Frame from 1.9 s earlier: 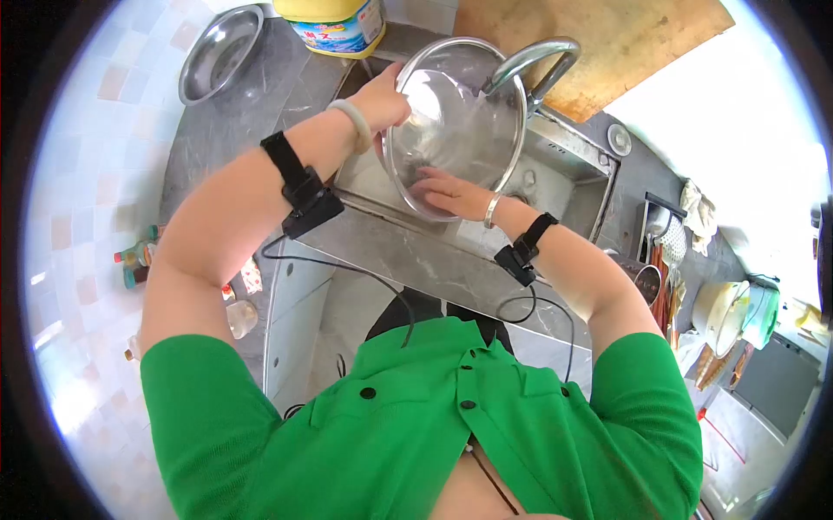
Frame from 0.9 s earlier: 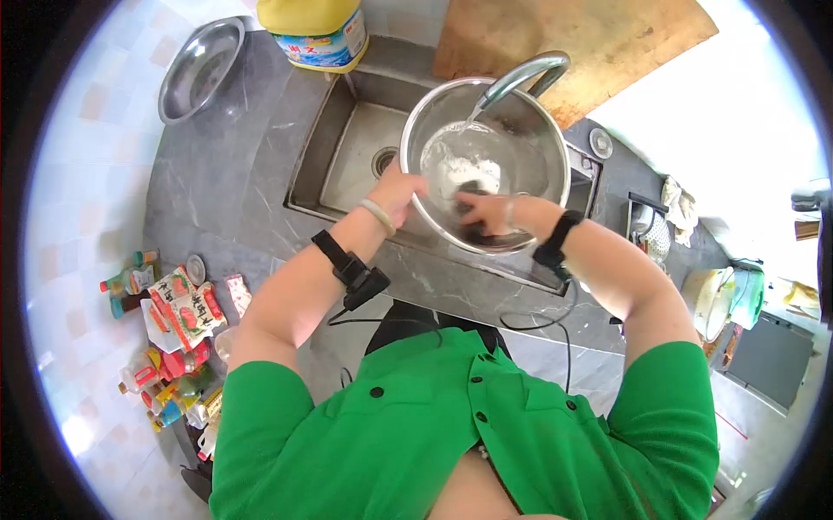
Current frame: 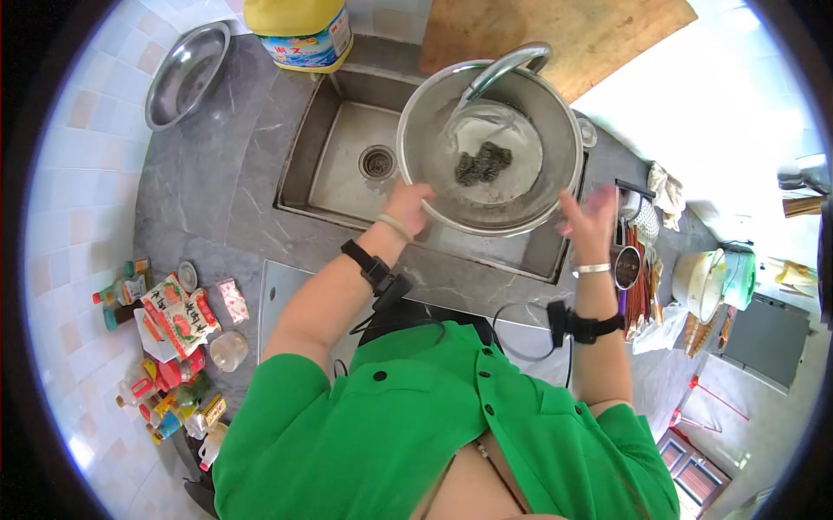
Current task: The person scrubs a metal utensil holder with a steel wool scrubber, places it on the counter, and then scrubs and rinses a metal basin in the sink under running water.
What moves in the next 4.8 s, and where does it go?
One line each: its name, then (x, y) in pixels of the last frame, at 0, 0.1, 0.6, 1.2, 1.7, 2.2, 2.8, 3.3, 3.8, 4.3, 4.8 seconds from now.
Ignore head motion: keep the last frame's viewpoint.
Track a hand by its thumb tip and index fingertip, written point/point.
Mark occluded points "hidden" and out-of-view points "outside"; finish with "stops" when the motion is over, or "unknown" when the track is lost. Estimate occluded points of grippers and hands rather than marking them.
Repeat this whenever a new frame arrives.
large stainless steel basin: (489, 147) (510, 148) (516, 160) (524, 180) (560, 170) (541, 189) (540, 194) (543, 215) (564, 235) (512, 188) (533, 167)
steel wool scrubber: (483, 164) (483, 164) (492, 145) (485, 150) (447, 127) (507, 130) (531, 143) (454, 192) (484, 234) (502, 236) (451, 197)
curved chrome faucet: (510, 60) (510, 60) (510, 60) (510, 60) (510, 60) (547, 73) (564, 77) stops
left hand: (436, 190)/(433, 179) (451, 193)/(449, 189) (499, 180)/(502, 147) (474, 170)/(485, 160) (449, 103)/(453, 105) (542, 115)/(523, 106) (548, 120)/(533, 122) (475, 178)/(466, 175) (498, 218)/(494, 220) (507, 205)/(501, 185) (459, 181)/(455, 166)
right hand: (559, 195)/(575, 188) (524, 219)/(517, 210) (533, 229)/(537, 210) (561, 237)/(597, 210) (600, 235)/(634, 202) (559, 248)/(562, 237) (554, 249)/(546, 244) (579, 262)/(570, 260) (621, 233)/(618, 231) (527, 221)/(526, 208) (589, 208)/(596, 199)

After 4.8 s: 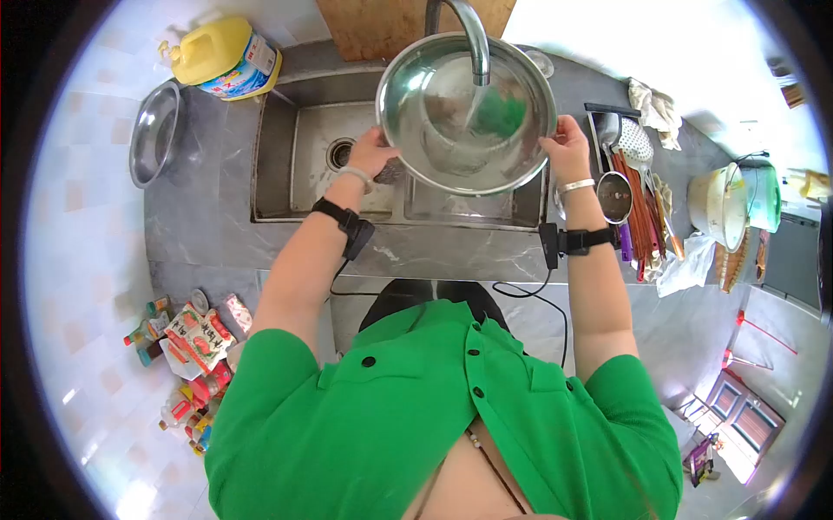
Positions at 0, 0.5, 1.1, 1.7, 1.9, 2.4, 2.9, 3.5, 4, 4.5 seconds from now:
large stainless steel basin: (466, 113) (486, 146) (535, 116) (533, 103) (513, 133) (438, 179) (416, 137) (378, 92) (405, 126) (475, 149)
steel wool scrubber: (388, 168) (386, 148) (475, 178) (492, 165) (449, 82) (362, 120) (345, 154) (323, 112) (347, 133) (385, 128)
left hand: (398, 150)/(394, 137) (410, 124)/(412, 121) (488, 149)/(476, 152) (499, 148)/(484, 138) (463, 96)/(453, 82) (391, 126)/(390, 113) (374, 136)/(363, 127) (343, 107)/(328, 102) (364, 114)/(347, 111) (410, 130)/(380, 120)
right hand: (540, 138)/(545, 127) (549, 162)/(546, 168) (532, 182)/(532, 173) (550, 179)/(589, 162) (545, 199)/(569, 174) (511, 205)/(506, 211) (456, 163)/(456, 171) (412, 147)/(407, 148) (450, 154)/(448, 162) (527, 181)/(529, 160)

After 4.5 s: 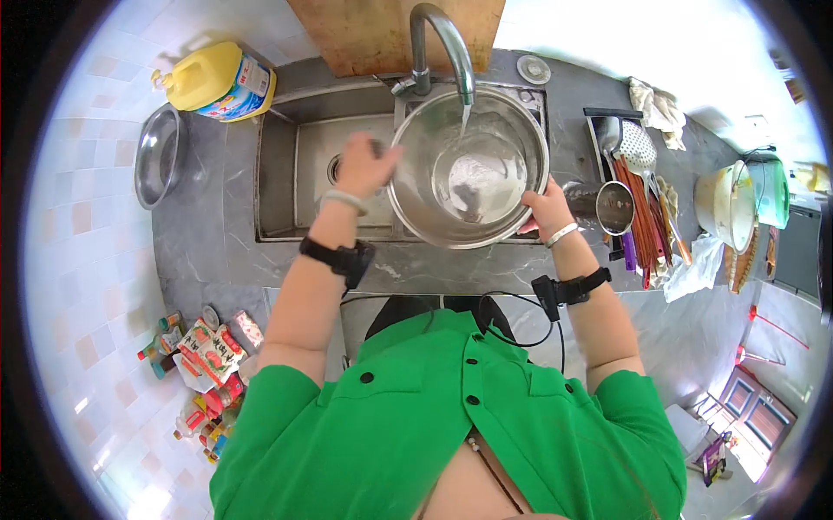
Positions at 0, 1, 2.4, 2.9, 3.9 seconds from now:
large stainless steel basin: (469, 166) (480, 162) (522, 145) (466, 166) (480, 174)
steel wool scrubber: (376, 151) (434, 161) (307, 192) (310, 218) hidden
left hand: (401, 152)/(372, 142) (431, 180)/(444, 170) (294, 178)/(289, 175) (300, 206)/(298, 199) (542, 173)/(529, 156)
right hand: (522, 197)/(524, 174) (543, 194)/(555, 145) (584, 174)/(592, 121) (503, 204)/(514, 197) (516, 208)/(517, 208)

